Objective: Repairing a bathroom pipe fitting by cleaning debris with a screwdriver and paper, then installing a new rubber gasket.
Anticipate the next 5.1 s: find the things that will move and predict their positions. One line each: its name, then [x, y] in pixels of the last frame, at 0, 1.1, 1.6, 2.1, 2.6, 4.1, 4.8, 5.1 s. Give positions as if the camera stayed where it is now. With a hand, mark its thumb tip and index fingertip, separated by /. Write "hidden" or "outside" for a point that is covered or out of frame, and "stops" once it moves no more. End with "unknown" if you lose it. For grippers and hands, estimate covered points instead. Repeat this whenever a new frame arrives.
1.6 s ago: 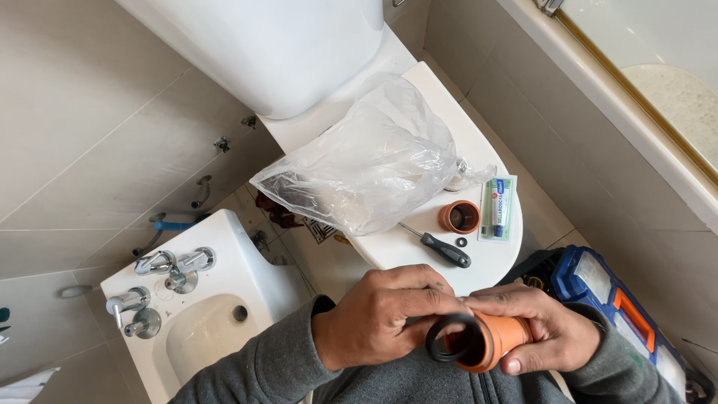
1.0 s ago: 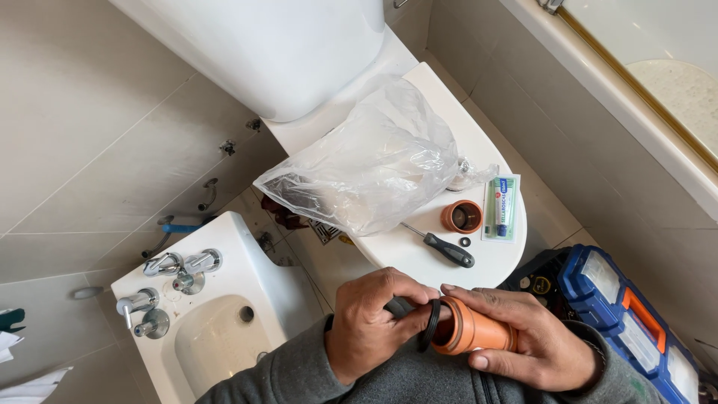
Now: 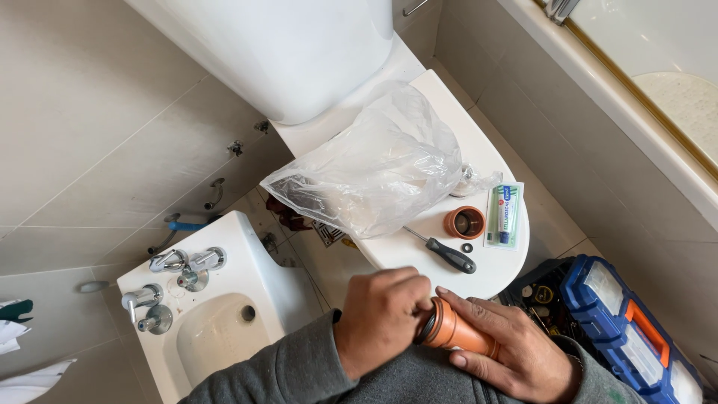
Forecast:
orange pipe coupling: [460, 330] [451, 320] [450, 327] [445, 334] [439, 339] [443, 331] [442, 337] [447, 331]
black rubber gasket ring: [427, 324] [454, 308] [449, 315] [438, 323] [430, 332] hidden hidden hidden
left hand: [429, 301]/[420, 303] [438, 338]/[446, 324] [431, 343]/[425, 332] [417, 335]/[424, 327] [415, 342]/[415, 332] [421, 331]/[406, 329] [429, 346]/[424, 341] [438, 339]/[418, 320]
right hand: [456, 363]/[445, 291] [456, 351]/[468, 297] [447, 359]/[460, 306] [442, 368]/[445, 308] [441, 374]/[440, 315] [441, 361]/[443, 311] [433, 369]/[436, 310] [440, 357]/[462, 298]

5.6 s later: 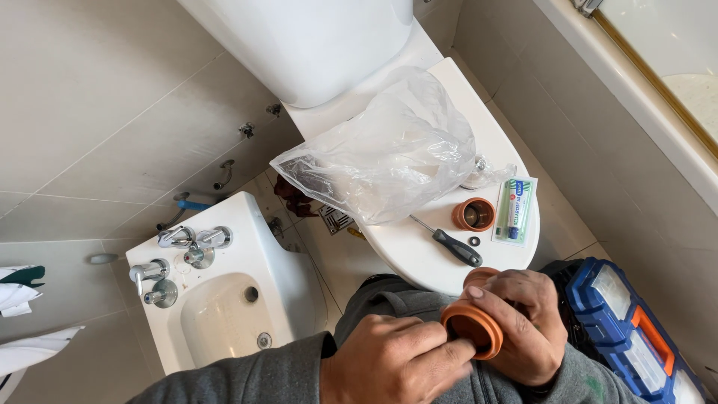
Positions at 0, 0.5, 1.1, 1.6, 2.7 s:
orange pipe coupling: [476, 318] [478, 311] [472, 318] [479, 326] [496, 316]
left hand: [466, 382]/[466, 351] [465, 347]/[456, 321] [436, 330]/[443, 326] [429, 328]/[444, 323] [459, 334]/[465, 297]
right hand: [450, 320]/[474, 289] [451, 300]/[484, 273] [447, 314]/[463, 284] [455, 312]/[474, 282] [481, 359]/[470, 277]

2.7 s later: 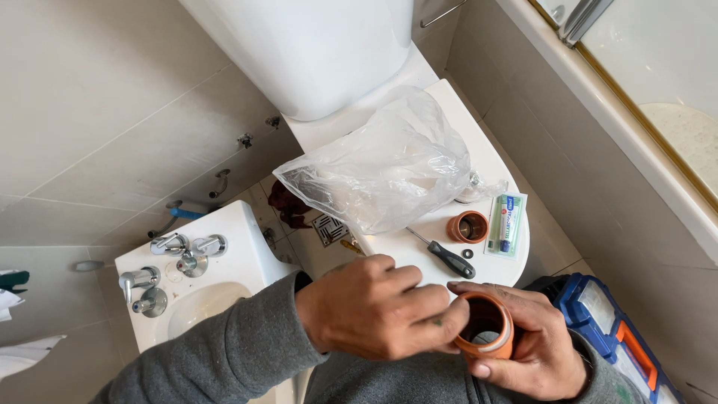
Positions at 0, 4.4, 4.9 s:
orange pipe coupling: [487, 327] [475, 356] [392, 280]
left hand: [452, 343]/[458, 307] [480, 384]/[485, 307] [398, 290]/[398, 265]

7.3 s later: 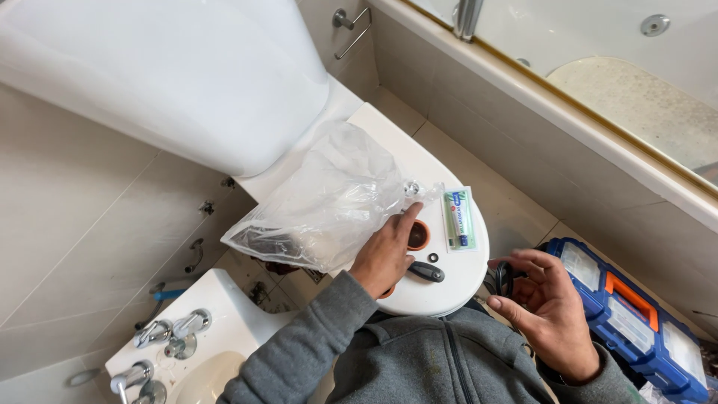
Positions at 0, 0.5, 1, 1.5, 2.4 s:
orange pipe coupling: [386, 292] [379, 280] [378, 278] [375, 274] [407, 330]
black rubber gasket ring: [504, 281] [394, 290] [377, 280] [377, 275] [388, 327]
left hand: [411, 259]/[415, 205] [361, 283]/[364, 268] [371, 293]/[366, 275] [370, 294]/[373, 281] [378, 357]/[380, 334]
right hand: [496, 299]/[507, 266] [398, 314]/[385, 266] [383, 297]/[374, 266] [379, 299]/[382, 283] [398, 361]/[378, 301]

